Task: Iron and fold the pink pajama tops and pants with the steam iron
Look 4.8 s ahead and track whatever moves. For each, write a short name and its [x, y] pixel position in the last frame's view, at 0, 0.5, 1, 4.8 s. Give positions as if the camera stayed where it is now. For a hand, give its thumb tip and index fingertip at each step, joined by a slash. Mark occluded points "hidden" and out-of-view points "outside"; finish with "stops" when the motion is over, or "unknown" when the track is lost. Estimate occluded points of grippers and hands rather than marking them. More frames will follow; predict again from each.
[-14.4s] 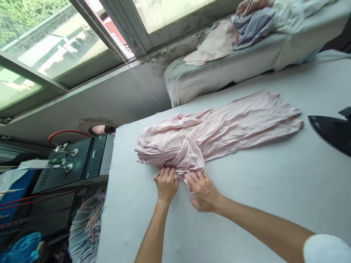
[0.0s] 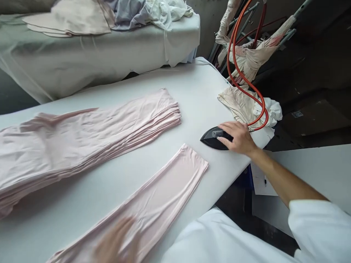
black steam iron: [218, 138] [202, 156] [142, 252] [213, 150]
pink pajama pants: [137, 216] [115, 248] outside hidden
left hand: [179, 195]/[175, 183] [138, 235]/[138, 227] outside unknown
right hand: [220, 144]/[215, 134] [199, 161]/[208, 156] outside/[151, 244] [160, 96]/[156, 97]

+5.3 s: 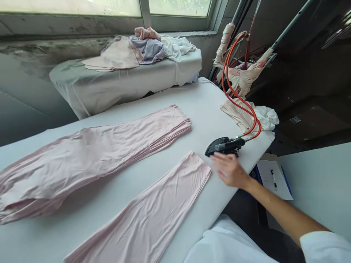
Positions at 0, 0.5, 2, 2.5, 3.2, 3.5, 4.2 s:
black steam iron: [224, 148] [224, 148] [222, 143] [210, 168] outside outside [189, 230]
pink pajama pants: [145, 219] [151, 205] [142, 227] [142, 227] [180, 195] [152, 237] [169, 200]
right hand: [218, 167]/[210, 161] [204, 168]/[208, 161] [223, 152]/[221, 144] [207, 163]/[215, 163] unknown

